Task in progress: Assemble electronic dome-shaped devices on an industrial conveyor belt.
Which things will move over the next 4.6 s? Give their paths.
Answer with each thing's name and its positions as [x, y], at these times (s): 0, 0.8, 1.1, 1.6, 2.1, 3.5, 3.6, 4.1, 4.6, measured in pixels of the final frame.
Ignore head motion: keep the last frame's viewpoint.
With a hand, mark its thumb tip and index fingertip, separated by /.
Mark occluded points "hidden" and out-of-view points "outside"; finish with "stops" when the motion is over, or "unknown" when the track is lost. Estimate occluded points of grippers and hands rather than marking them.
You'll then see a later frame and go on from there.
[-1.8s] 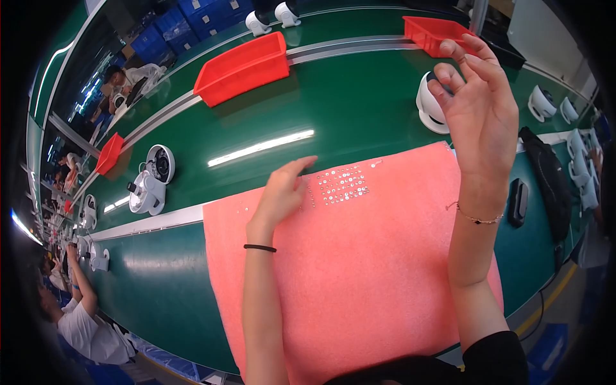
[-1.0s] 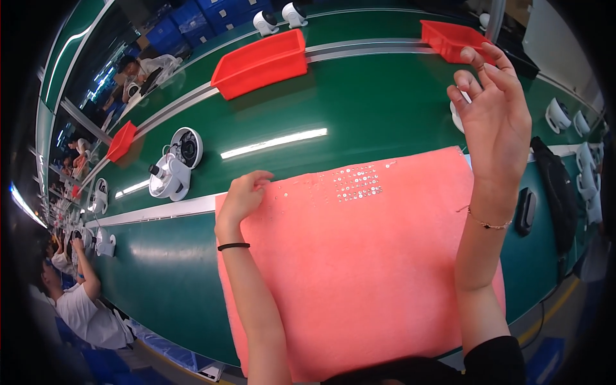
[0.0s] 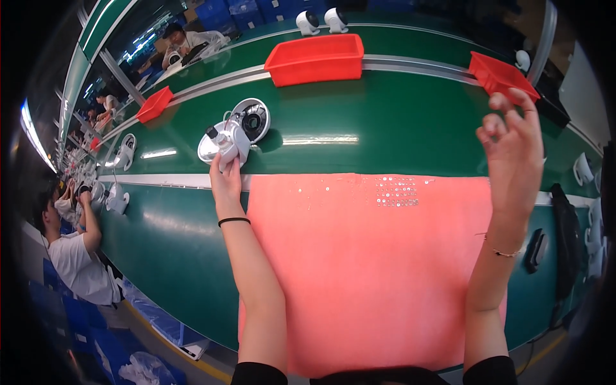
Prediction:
white dome camera with black face cover: [232, 135] [313, 146] [338, 258] [381, 312] [381, 314] [371, 309] stops
left hand: [215, 153]/[219, 152] [261, 124]/[282, 129] [300, 165]/[316, 173] [386, 250]/[386, 252] [342, 366]/[338, 326] [348, 338]/[314, 331] [350, 337]/[313, 331] [354, 335]/[316, 328] [360, 330]/[348, 301]
right hand: [515, 115]/[506, 88] [406, 201]/[390, 194] [435, 315]/[434, 310] [432, 299]/[416, 268] [430, 320]/[412, 282] [392, 293]/[398, 269] [387, 318]/[384, 283] [388, 342]/[363, 325] [391, 313]/[377, 267]

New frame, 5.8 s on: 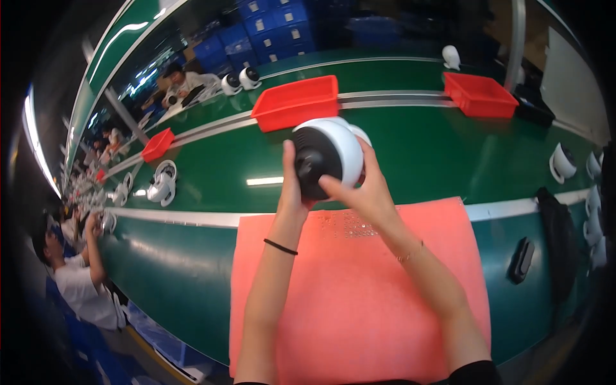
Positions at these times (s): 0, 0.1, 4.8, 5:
white dome camera with black face cover: [327, 158] [354, 153] [458, 167] [458, 167]
left hand: [281, 145]/[310, 143] [324, 149]/[333, 154] unknown
right hand: [325, 182]/[353, 136] [363, 151]/[370, 154] [472, 116]/[462, 109] [468, 115]/[458, 109]

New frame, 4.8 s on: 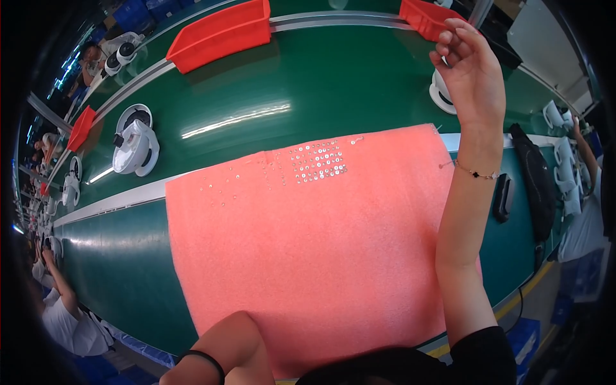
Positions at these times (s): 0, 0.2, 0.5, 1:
right hand: [462, 32]/[445, 22] [459, 29]/[443, 20] [451, 33]/[435, 25] [446, 25]/[426, 17]

